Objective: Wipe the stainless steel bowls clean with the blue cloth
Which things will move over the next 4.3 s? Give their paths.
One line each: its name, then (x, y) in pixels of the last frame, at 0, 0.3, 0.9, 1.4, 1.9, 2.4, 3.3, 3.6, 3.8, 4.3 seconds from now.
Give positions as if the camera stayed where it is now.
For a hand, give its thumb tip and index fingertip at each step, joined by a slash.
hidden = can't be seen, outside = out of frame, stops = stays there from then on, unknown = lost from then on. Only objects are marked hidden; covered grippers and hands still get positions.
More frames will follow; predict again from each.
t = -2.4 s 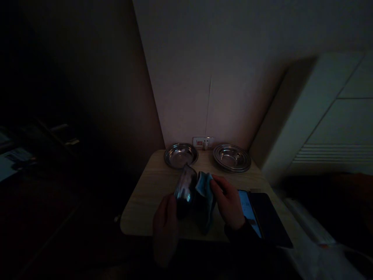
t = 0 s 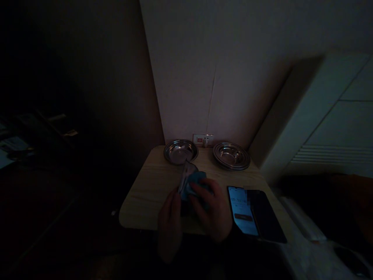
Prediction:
stainless steel bowl: (187, 187) (186, 188) (186, 190) (186, 190) (186, 193) (180, 188) (178, 190) (177, 190) (180, 190) (180, 192)
blue cloth: (194, 187) (188, 183) (189, 188) (188, 189) (196, 191) (189, 179) (187, 181) (188, 183) (192, 184) (195, 190)
left hand: (176, 195)/(179, 189) (174, 194)/(180, 191) (175, 195)/(181, 193) (176, 196)/(182, 192) (175, 199)/(181, 198) (166, 199)/(171, 196) (166, 194)/(172, 193) stops
right hand: (195, 194)/(192, 182) (190, 186)/(184, 179) (189, 186)/(183, 180) (187, 184)/(183, 180) (191, 180)/(187, 177) (186, 200)/(182, 179) (185, 201)/(177, 185) (186, 203)/(177, 190) (192, 196)/(183, 184) (196, 191)/(191, 178)

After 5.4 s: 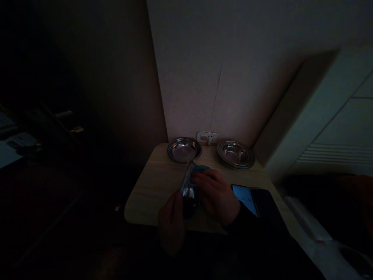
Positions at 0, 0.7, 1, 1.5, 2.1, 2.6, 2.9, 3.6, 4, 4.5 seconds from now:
blue cloth: (199, 177) (200, 176) (198, 173) (199, 173) (194, 183) (212, 195) (209, 194) (202, 194) (199, 196) (200, 200)
left hand: (177, 197)/(183, 196) (179, 199)/(182, 199) (176, 198)/(180, 198) (178, 199)/(183, 201) (175, 199)/(181, 200) (168, 203)/(172, 203) (170, 199)/(177, 202) (178, 198)/(183, 203) (178, 200)/(183, 209) (179, 202)/(186, 210)
right hand: (197, 197)/(186, 190) (197, 195)/(186, 189) (195, 196)/(184, 190) (198, 193)/(188, 184) (192, 199)/(181, 191) (216, 174)/(212, 167) (219, 176)/(214, 170) (198, 187)/(192, 182) (197, 187)/(190, 182) (196, 188)/(189, 185)

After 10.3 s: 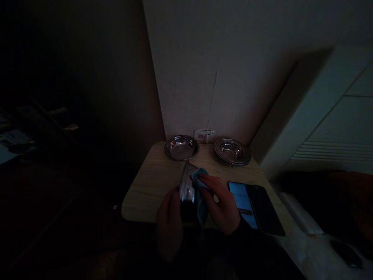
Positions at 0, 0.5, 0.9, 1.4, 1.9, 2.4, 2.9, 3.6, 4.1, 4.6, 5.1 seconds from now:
stainless steel bowl: (188, 191) (187, 189) (184, 190) (184, 190) (187, 190) (185, 190) (185, 194) (184, 193) (183, 187) (179, 190) (184, 192)
blue cloth: (201, 193) (193, 191) (189, 190) (191, 181) (195, 184) (193, 182) (193, 186) (209, 185) (194, 197) (191, 190) (197, 187)
left hand: (175, 192)/(180, 188) (175, 192)/(183, 194) (170, 193)/(179, 195) (172, 191)/(180, 193) (175, 191)/(182, 197) (175, 190)/(182, 195) (174, 194)/(182, 199) (165, 192)/(171, 192) (171, 184)/(179, 194) (166, 185)/(174, 192) (170, 186)/(177, 196)
right hand: (203, 189)/(196, 179) (193, 195)/(184, 187) (188, 192)/(177, 186) (188, 194)/(176, 189) (194, 186)/(182, 181) (193, 190)/(181, 185) (194, 187)/(183, 182) (214, 171)/(209, 167) (197, 187)/(192, 178) (188, 184)/(178, 180) (195, 179)/(187, 175)

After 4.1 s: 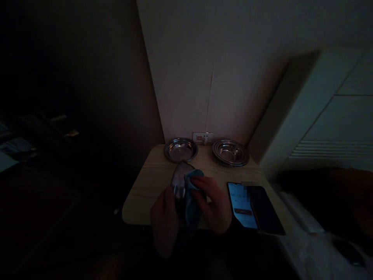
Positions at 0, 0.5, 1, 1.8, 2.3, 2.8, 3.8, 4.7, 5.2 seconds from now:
stainless steel bowl: (182, 189) (179, 191) (183, 193) (188, 187) (188, 186) (187, 192) (186, 194) (186, 197) (183, 198)
blue cloth: (193, 198) (189, 191) (196, 188) (197, 185) (195, 186) (191, 188) (190, 184) (191, 186) (191, 188)
left hand: (170, 186)/(179, 196) (166, 187)/(174, 194) (169, 188)/(177, 198) (180, 192)/(183, 188) (182, 193)/(186, 189) (179, 198)/(186, 196) (175, 198)/(182, 198) (174, 202)/(183, 204) (172, 201)/(179, 204)
right hand: (196, 189)/(191, 179) (187, 186)/(177, 182) (194, 181)/(186, 177) (199, 196)/(189, 187) (196, 202)/(185, 191) (196, 194)/(184, 187) (194, 193)/(180, 186) (195, 191)/(182, 184) (194, 196)/(181, 187)

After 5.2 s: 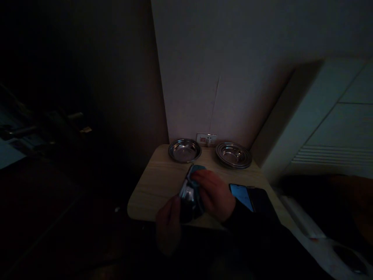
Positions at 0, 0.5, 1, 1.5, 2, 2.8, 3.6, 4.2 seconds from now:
blue cloth: (198, 185) (209, 183) (201, 190) (199, 185) (200, 198) (205, 200) (202, 193) (215, 194)
left hand: (179, 196)/(185, 201) (170, 198)/(173, 198) (172, 192)/(175, 190) (174, 184)/(179, 188) (180, 191)/(185, 193) (186, 195)/(191, 197) (187, 197)/(191, 201) (183, 201)/(187, 204)
right hand: (201, 193)/(188, 184) (216, 169)/(210, 164) (202, 188)/(197, 176) (195, 189)/(185, 182) (197, 192)/(190, 186) (204, 185)/(196, 182) (202, 187)/(194, 184) (216, 172)/(213, 171)

